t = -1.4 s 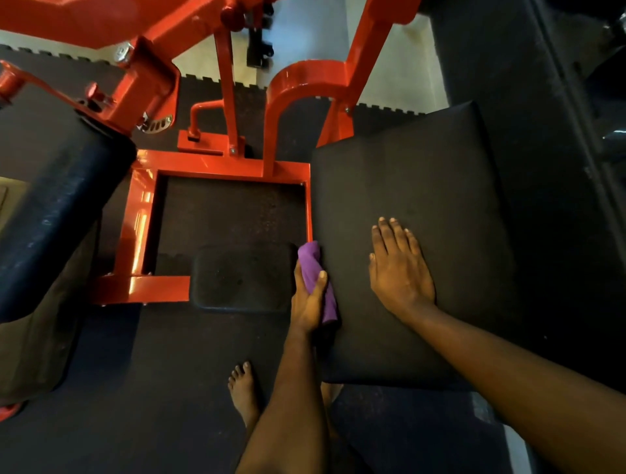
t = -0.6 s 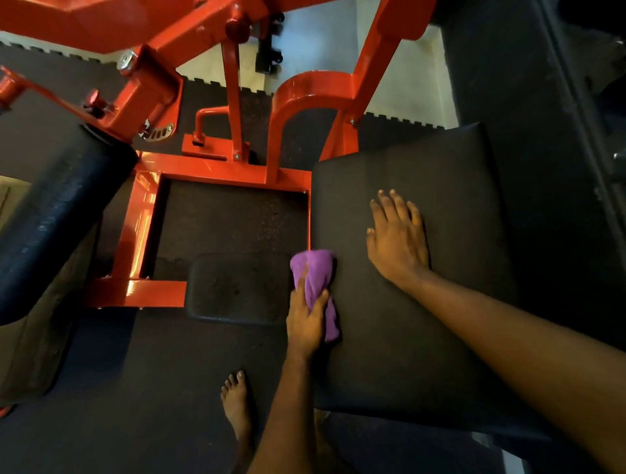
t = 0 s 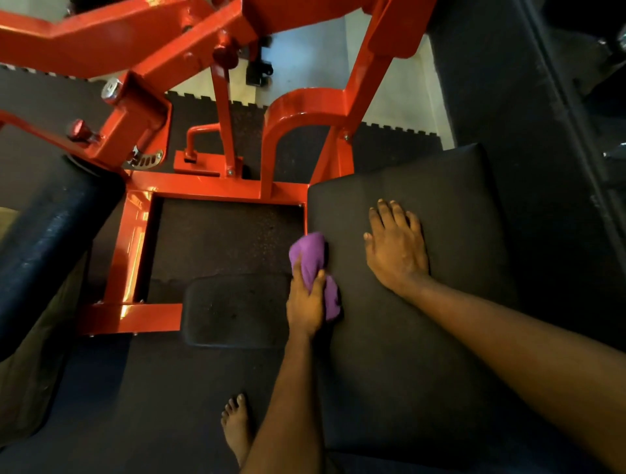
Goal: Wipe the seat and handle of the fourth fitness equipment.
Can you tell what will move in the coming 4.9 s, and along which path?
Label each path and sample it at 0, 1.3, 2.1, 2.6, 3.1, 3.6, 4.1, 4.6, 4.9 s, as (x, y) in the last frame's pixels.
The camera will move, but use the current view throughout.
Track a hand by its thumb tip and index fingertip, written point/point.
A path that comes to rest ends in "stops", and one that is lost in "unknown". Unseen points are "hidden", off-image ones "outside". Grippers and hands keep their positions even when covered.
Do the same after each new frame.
purple cleaning cloth: (314, 267) (310, 196) (313, 188) (306, 239) (309, 347) (438, 255) (455, 261) (467, 317) (517, 324)
left hand: (322, 277)/(307, 260) (316, 194)/(312, 190) (327, 197)/(317, 180) (312, 241)/(299, 228) (310, 351)/(304, 334) (463, 281)/(443, 248) (476, 276)/(463, 244) (486, 349)/(471, 311) (529, 356)/(533, 309)
right hand: (373, 230)/(380, 204) (379, 198)/(388, 172) (380, 198)/(390, 172) (379, 198)/(388, 172) (400, 221)/(395, 207) (513, 257)/(511, 232) (517, 255)/(513, 230) (519, 258)/(508, 237) (552, 272)/(508, 260)

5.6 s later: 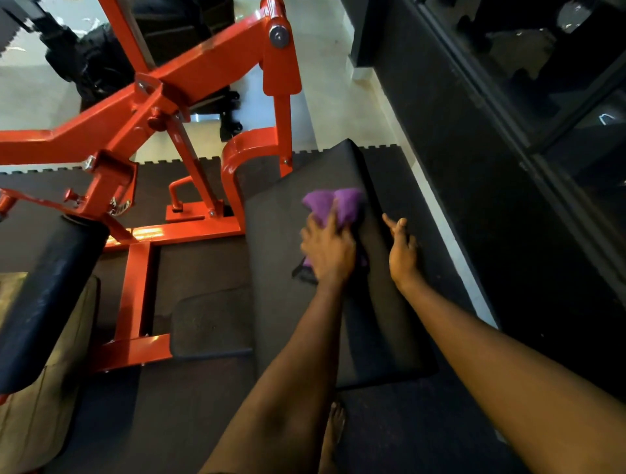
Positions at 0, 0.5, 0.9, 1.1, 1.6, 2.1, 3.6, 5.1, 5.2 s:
purple cleaning cloth: (333, 215) (259, 262) (247, 301) (206, 328) (121, 367) (123, 389) (244, 327) (261, 313) (258, 324)
left hand: (343, 230)/(336, 203) (270, 275)/(258, 250) (252, 309)/(242, 281) (205, 345)/(181, 288) (67, 374)/(84, 351) (94, 372)/(86, 368) (183, 302)/(192, 300) stops
right hand: (400, 220)/(384, 216) (395, 221)/(386, 213) (319, 260)/(314, 266) (220, 299)/(225, 294) (160, 339)/(141, 327) (143, 373)/(155, 364) (234, 323)/(249, 310) (256, 311)/(269, 303) (255, 319)/(265, 309)

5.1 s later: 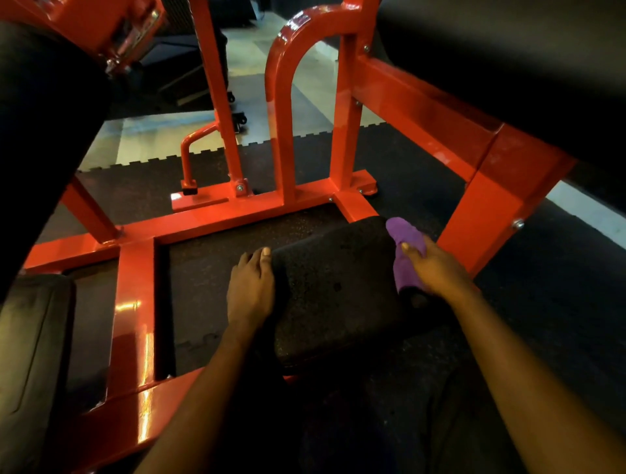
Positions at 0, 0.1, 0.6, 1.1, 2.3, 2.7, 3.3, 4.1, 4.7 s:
purple cleaning cloth: (407, 252) (412, 268) (375, 235) (369, 227) (371, 228) (411, 265) (412, 258) (395, 260) (388, 281)
right hand: (405, 243)/(413, 235) (410, 256)/(415, 240) (368, 229)/(370, 211) (363, 216)/(371, 205) (376, 219)/(378, 209) (404, 258)/(415, 236) (412, 249)/(414, 240) (383, 249)/(387, 223) (380, 275)/(375, 249)

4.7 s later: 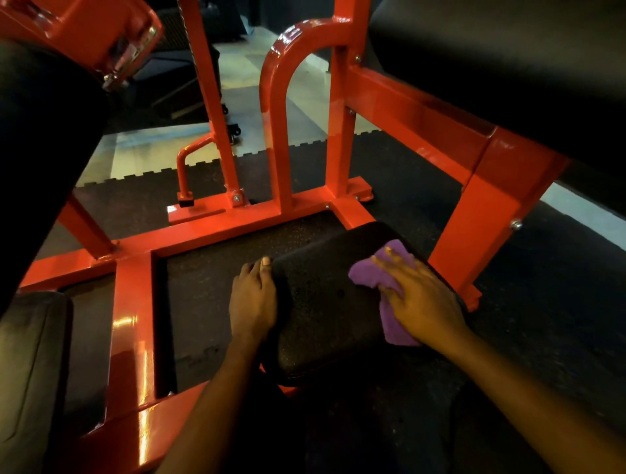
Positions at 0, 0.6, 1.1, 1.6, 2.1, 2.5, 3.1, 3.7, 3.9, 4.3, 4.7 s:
purple cleaning cloth: (391, 285) (375, 298) (340, 271) (344, 251) (413, 265) (395, 239) (371, 242) (324, 261) (302, 263) (314, 273) (289, 335)
left hand: (262, 259)/(274, 262) (262, 258)/(273, 261) (261, 260)/(272, 264) (261, 258)/(274, 262) (261, 257)/(272, 263) (259, 257)/(270, 263) (259, 257)/(269, 262) (234, 277)/(258, 285) (201, 284)/(232, 291) (171, 301)/(209, 304) (181, 300)/(214, 306)
right hand: (383, 280)/(377, 254) (359, 302)/(351, 265) (328, 275)/(322, 248) (332, 244)/(335, 227) (411, 255)/(418, 248) (389, 231)/(395, 222) (354, 236)/(358, 220) (299, 255)/(300, 236) (271, 261)/(269, 248) (288, 266)/(291, 253) (274, 363)/(253, 351)

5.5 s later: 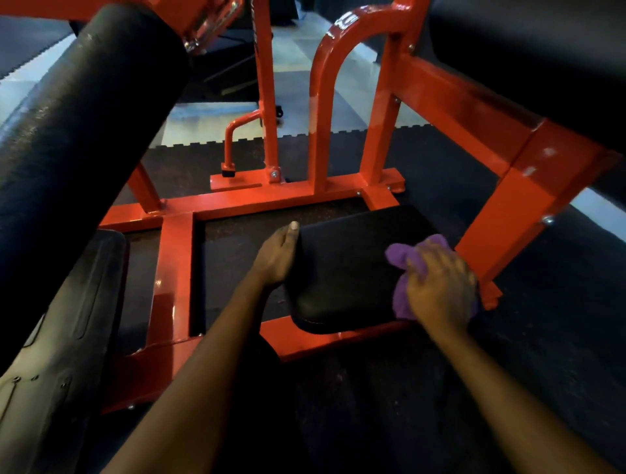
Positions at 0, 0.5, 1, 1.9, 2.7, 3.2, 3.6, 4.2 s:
purple cleaning cloth: (419, 274) (441, 259) (432, 233) (408, 236) (390, 265) (425, 246) (396, 251) (389, 260)
left hand: (293, 222)/(303, 239) (309, 219)/(298, 230) (311, 218)/(301, 232) (304, 219)/(300, 232) (307, 223)/(307, 233) (399, 215)/(389, 204) (408, 170)/(389, 174) (282, 248)/(288, 239)
right hand: (419, 266)/(421, 256) (440, 260)/(435, 245) (432, 216)/(433, 213) (388, 243)/(389, 230) (366, 269)/(369, 256) (449, 207)/(445, 202) (431, 212)/(435, 214) (346, 257)/(387, 228)

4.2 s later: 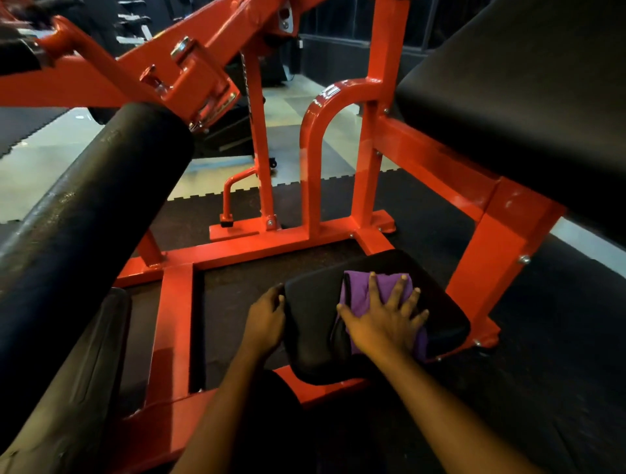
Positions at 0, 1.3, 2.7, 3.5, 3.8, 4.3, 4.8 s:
purple cleaning cloth: (381, 305) (327, 336) (467, 330) (455, 293) (451, 294) (453, 293) (395, 241)
left hand: (280, 299)/(285, 290) (248, 319)/(259, 298) (311, 270)/(310, 275) (313, 268)/(309, 271) (312, 269)/(310, 272) (311, 267)/(310, 274) (310, 268)/(307, 269)
right hand: (340, 305)/(377, 274) (303, 350)/(294, 314) (465, 326)/(488, 334) (452, 292)/(461, 289) (446, 289)/(453, 281) (441, 288)/(444, 282) (389, 244)/(389, 234)

